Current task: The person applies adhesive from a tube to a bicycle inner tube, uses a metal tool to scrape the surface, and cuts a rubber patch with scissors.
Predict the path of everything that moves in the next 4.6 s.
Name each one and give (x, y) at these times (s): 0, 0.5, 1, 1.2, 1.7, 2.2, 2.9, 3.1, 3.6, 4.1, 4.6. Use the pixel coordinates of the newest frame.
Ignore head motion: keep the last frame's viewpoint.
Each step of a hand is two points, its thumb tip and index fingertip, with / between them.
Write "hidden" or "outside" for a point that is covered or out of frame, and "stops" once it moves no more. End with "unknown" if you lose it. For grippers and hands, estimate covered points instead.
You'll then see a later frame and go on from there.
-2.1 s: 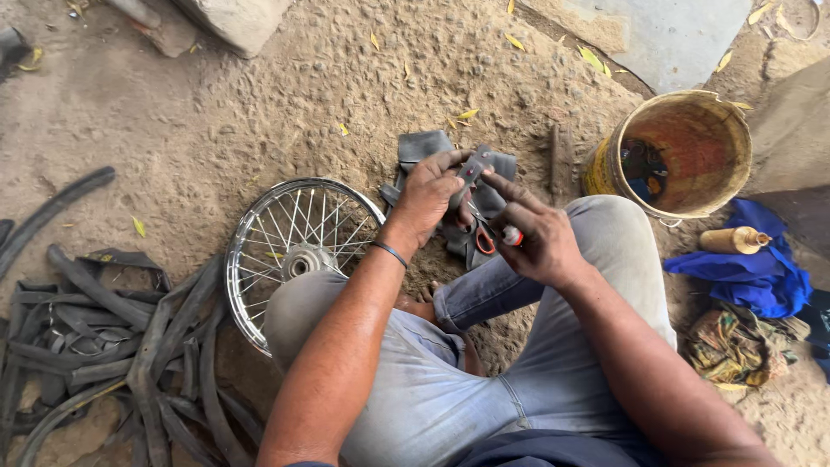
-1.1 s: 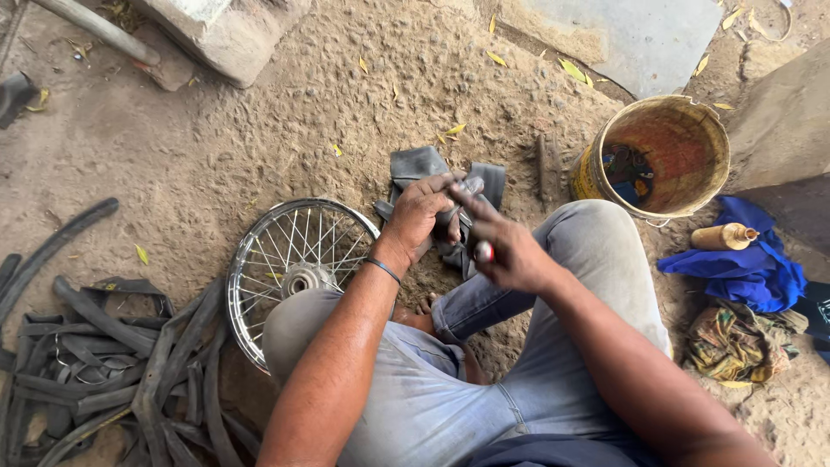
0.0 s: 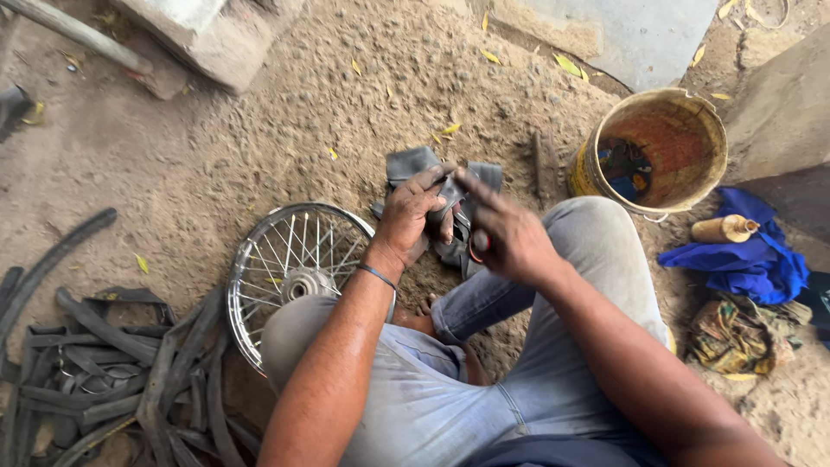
small grey rubber strip: (450, 192) (451, 191) (441, 172) (444, 178) (437, 181) (438, 177) (465, 196) (472, 208) (477, 215) (431, 182) (443, 194)
red and yellow glue tube: (480, 240) (490, 240) (484, 204) (460, 216) (461, 219) (462, 214) (529, 167) (504, 179) (519, 172) (484, 205) (452, 243)
left hand: (441, 198)/(459, 165) (443, 195)/(457, 161) (436, 197)/(432, 156) (433, 198)/(436, 158) (428, 198)/(429, 151) (427, 210)/(429, 170) (454, 214)/(474, 194) (463, 221)/(484, 198) (464, 227)/(489, 202) (434, 196)/(437, 169) (431, 211)/(442, 178)
right hand: (487, 239)/(479, 220) (493, 234)/(485, 215) (479, 206)/(482, 198) (477, 198)/(478, 207) (492, 200)/(496, 203) (511, 197)/(511, 182) (521, 179)/(517, 173) (498, 181)/(491, 179) (514, 175)/(511, 167) (493, 224)/(492, 212) (460, 225)/(460, 229)

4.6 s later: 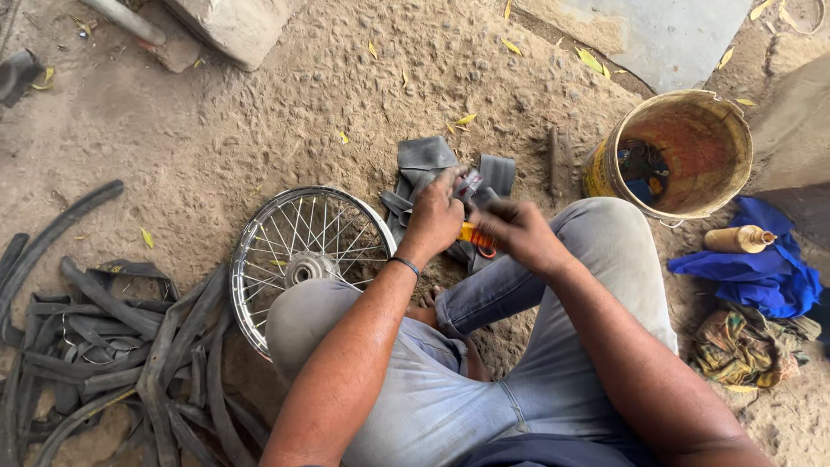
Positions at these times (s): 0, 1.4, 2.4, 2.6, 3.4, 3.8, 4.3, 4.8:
small grey rubber strip: (468, 184) (438, 156) (448, 158) (453, 159) (485, 176) (485, 188) (489, 181) (489, 183)
red and yellow glue tube: (476, 235) (478, 201) (485, 213) (486, 209) (655, 151) stops
left hand: (454, 201)/(469, 168) (436, 177)/(436, 139) (441, 179)/(437, 141) (441, 177)/(440, 142) (473, 191)/(490, 162) (473, 195)/(496, 174) stops
right hand: (483, 218)/(483, 221) (528, 192)/(533, 183) (513, 191)/(508, 185) (503, 203)/(496, 202) (487, 257)/(504, 244) (494, 245)/(495, 222) (495, 259)/(508, 239) (493, 258)/(507, 242)

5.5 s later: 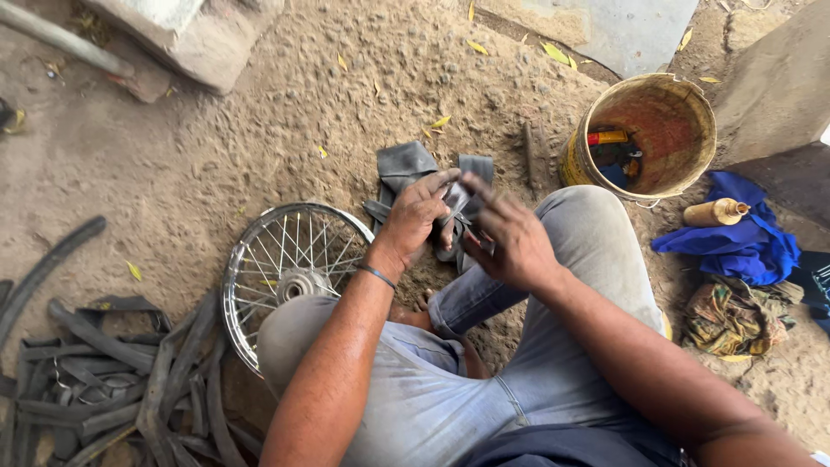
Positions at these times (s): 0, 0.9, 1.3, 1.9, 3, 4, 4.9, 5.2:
small grey rubber strip: (456, 196) (472, 195) (473, 203) (447, 150) (498, 227) (515, 233) (544, 252) (540, 253)
left hand: (442, 207)/(459, 174) (454, 201)/(467, 180) (452, 218)/(474, 181) (446, 185)/(446, 125) (484, 269)/(495, 192) (490, 278)/(495, 197) (529, 291)/(545, 216) (527, 292)/(549, 214)
right hand: (466, 242)/(473, 225) (468, 226)/(465, 198) (504, 186)/(510, 168) (491, 205)/(514, 206) (494, 218)/(506, 175) (492, 212)/(501, 172) (496, 211)/(505, 191) (496, 211)/(506, 190)

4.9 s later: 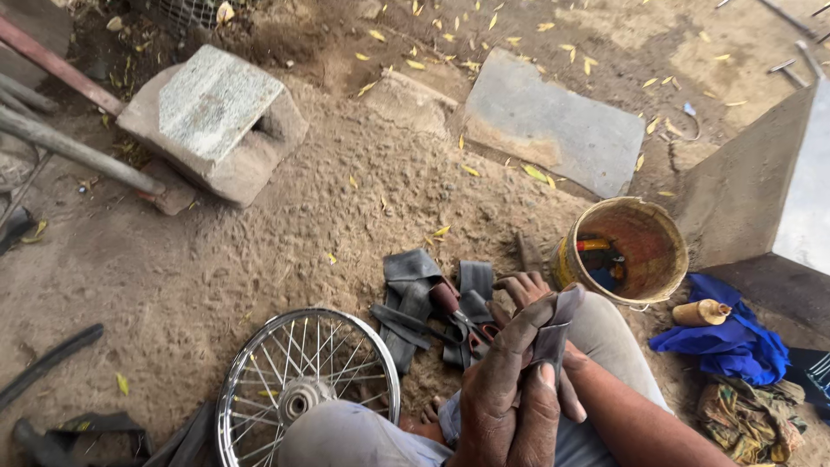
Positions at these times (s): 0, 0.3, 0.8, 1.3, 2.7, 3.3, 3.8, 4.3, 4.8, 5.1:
small grey rubber strip: (555, 331) (552, 331) (523, 296) (504, 268) (483, 276) (478, 277) (471, 284) (431, 258) (415, 248) (394, 246)
tool with reddish-brown handle: (446, 301) (446, 301) hidden hidden hidden hidden hidden hidden hidden (447, 335)
left hand: (548, 368)/(552, 300) (546, 368)/(555, 296) (517, 331)/(515, 298) (492, 292)/(496, 293) (472, 299)/(490, 277) (470, 286)/(488, 281) (466, 286)/(483, 275) (432, 266)/(437, 255) (418, 256)/(422, 256) (403, 247)/(404, 237)
right hand: (492, 304)/(499, 285) (492, 304)/(500, 284) (505, 297)/(517, 281) (516, 276)/(500, 280) (488, 282)/(497, 259) (488, 286)/(494, 263) (529, 250)/(524, 230) (475, 307)/(485, 303) (453, 302)/(456, 287) (452, 348)/(455, 337)

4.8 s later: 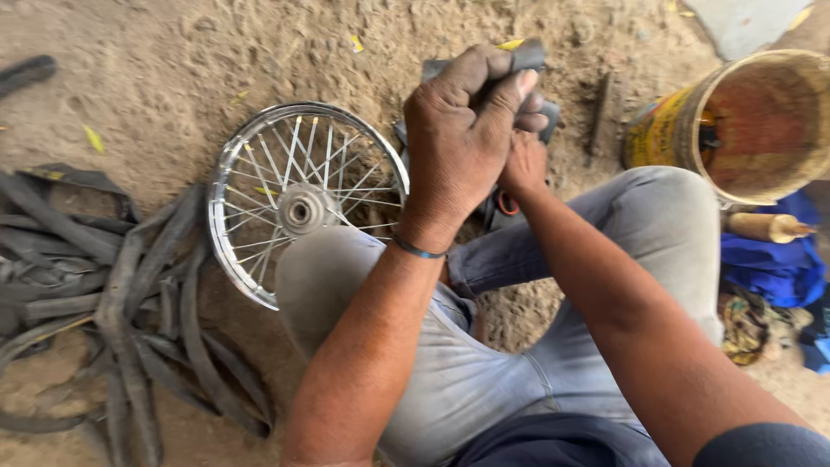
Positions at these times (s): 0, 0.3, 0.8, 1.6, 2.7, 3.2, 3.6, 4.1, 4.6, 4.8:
small grey rubber strip: (525, 57) (490, 43) (513, 38) (511, 50) (593, 155) (557, 153) (531, 107) (529, 102) (532, 105) (554, 106)
thick wooden stick: (607, 117) (607, 117) (607, 117) (582, 120) (598, 165) (595, 158) (582, 87) (567, 86) (573, 93) (589, 90)
left hand: (527, 72)/(530, 74) (507, 48)/(511, 30) (513, 61)/(521, 41) (520, 63)/(518, 61) (612, 167)/(616, 125) (560, 181)/(559, 142) (548, 115)/(539, 79) (543, 115)/(531, 84) (548, 128)/(534, 91) (561, 129)/(553, 93)
right hand: (493, 142)/(502, 125) (478, 196)/(485, 185) (748, 135)/(791, 123) (573, 111)/(599, 98) (583, 194)/(569, 146) (644, 107)/(604, 115) (659, 99)/(649, 103) (655, 142)/(675, 142) (670, 145)/(682, 136) (677, 149)/(713, 140)

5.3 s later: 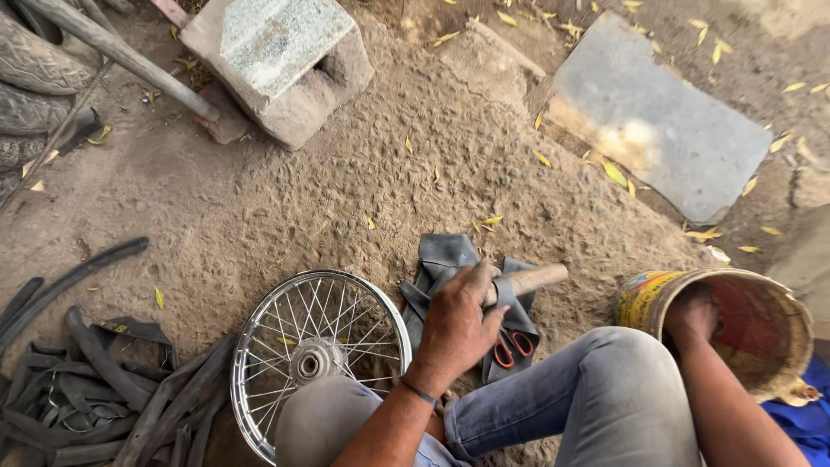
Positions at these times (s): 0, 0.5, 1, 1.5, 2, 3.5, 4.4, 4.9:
small grey rubber strip: (503, 292) (483, 269) (494, 274) (520, 299) (531, 300) (519, 290) (522, 295) (528, 288)
thick wooden stick: (527, 282) (518, 258) (517, 267) (534, 283) (547, 274) (527, 269) (531, 287) (538, 280)
metal wrench: hidden (819, 308) (598, 330) (543, 314) (654, 340) (587, 322) (577, 325) (819, 369)
left hand: (507, 307)/(493, 280) (499, 286)/(470, 248) (506, 299)/(477, 287) (517, 309)/(505, 273) (519, 313)/(515, 279) (524, 308)/(502, 264) (539, 306)/(507, 272) (541, 309)/(509, 269)
right hand: (656, 297)/(676, 294) (820, 328)/(813, 318) (584, 354)/(565, 364) (570, 336)/(571, 330) (557, 347)/(570, 345) (597, 318)/(603, 330) (633, 313)/(635, 327) (660, 337)/(637, 343)

